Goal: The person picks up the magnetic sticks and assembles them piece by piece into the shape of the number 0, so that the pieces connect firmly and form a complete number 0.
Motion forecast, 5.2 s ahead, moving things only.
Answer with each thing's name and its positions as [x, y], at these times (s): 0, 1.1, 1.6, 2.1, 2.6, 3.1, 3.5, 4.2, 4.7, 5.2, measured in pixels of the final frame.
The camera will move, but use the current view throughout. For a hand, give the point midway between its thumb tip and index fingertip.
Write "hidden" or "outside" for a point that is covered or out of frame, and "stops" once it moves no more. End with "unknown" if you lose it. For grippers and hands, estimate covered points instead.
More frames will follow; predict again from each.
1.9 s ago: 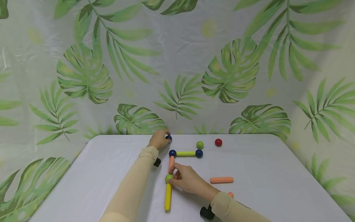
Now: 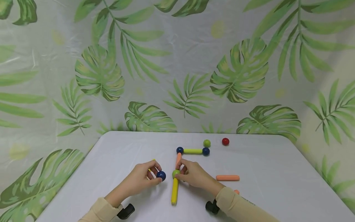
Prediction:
dark blue magnetic ball: [161, 176] [166, 212] [170, 210] [173, 209] stops
salmon pink magnetic stick: [236, 192] [236, 192] [236, 192] [236, 192] [236, 192] [236, 192] [236, 192] [236, 192] [236, 192] [230, 200]
left hand: [164, 175] [169, 210] [172, 208] [177, 207] stops
right hand: [178, 173] [178, 173] [178, 173] [178, 172] [178, 173] [190, 169] [203, 169] [228, 183] [238, 194] [237, 196]

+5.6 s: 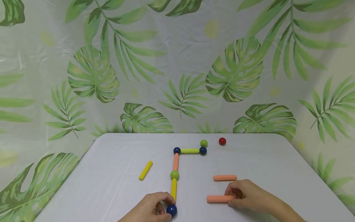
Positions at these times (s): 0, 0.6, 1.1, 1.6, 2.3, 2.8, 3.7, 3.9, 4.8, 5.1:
salmon pink magnetic stick: [220, 199] [209, 204] [201, 208] [196, 210] [193, 211] stops
right hand: [229, 199] [218, 205] [210, 209] [205, 211] [203, 212] [201, 211] [202, 209] [203, 206] [212, 150] [210, 143]

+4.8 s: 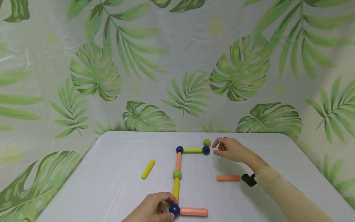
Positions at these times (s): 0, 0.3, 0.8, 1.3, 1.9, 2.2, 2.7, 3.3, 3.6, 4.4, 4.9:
light green magnetic ball: [207, 142] [207, 142] [207, 142] [207, 142] [206, 143] [207, 143] [208, 142] [214, 144] [217, 147] [225, 171] [226, 185]
right hand: [215, 150] [214, 142] [210, 139] [208, 140] [208, 142] [208, 142] [210, 142] [215, 143] [218, 148] [225, 172] [227, 185]

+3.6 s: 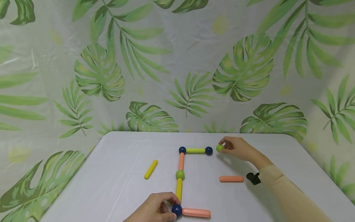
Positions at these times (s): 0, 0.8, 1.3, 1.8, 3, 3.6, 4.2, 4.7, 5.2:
light green magnetic ball: [220, 148] [228, 172] [229, 186] [227, 200] [216, 213] stops
left hand: [181, 210] [181, 210] [181, 209] [181, 209] [181, 210] [181, 209] [182, 209] [187, 206] [198, 212]
right hand: [221, 149] [228, 173] [230, 186] [226, 196] [218, 211] [227, 184] [234, 175] [235, 177] [235, 180]

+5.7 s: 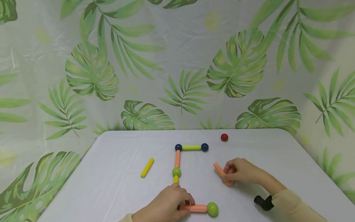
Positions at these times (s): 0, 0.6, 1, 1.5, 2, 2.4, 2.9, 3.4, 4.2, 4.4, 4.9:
salmon pink magnetic stick: [193, 208] [193, 209] [194, 209] [194, 209] [193, 209] [193, 209] [194, 208] [204, 207] stops
salmon pink magnetic stick: [223, 175] [216, 182] [213, 185] [213, 186] stops
left hand: [194, 208] [195, 208] [195, 208] [195, 208] [195, 208] [195, 208] [197, 207] [211, 205] [219, 207] stops
right hand: [226, 177] [218, 185] [215, 188] [215, 189] [214, 190] [214, 191] [216, 189] [228, 166] [227, 133] [226, 134] [226, 139]

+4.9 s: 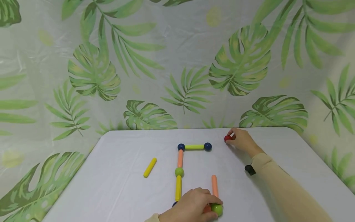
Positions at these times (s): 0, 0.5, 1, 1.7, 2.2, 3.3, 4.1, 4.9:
red magnetic ball: [228, 139] [226, 146] [220, 158] [216, 168] [214, 170] stops
left hand: [223, 209] [222, 209] [222, 209] [222, 209] [222, 210] [220, 206] [184, 167] [152, 155]
right hand: [229, 138] [228, 145] [222, 157] [217, 167] [216, 168] [215, 169] [215, 169] [218, 174]

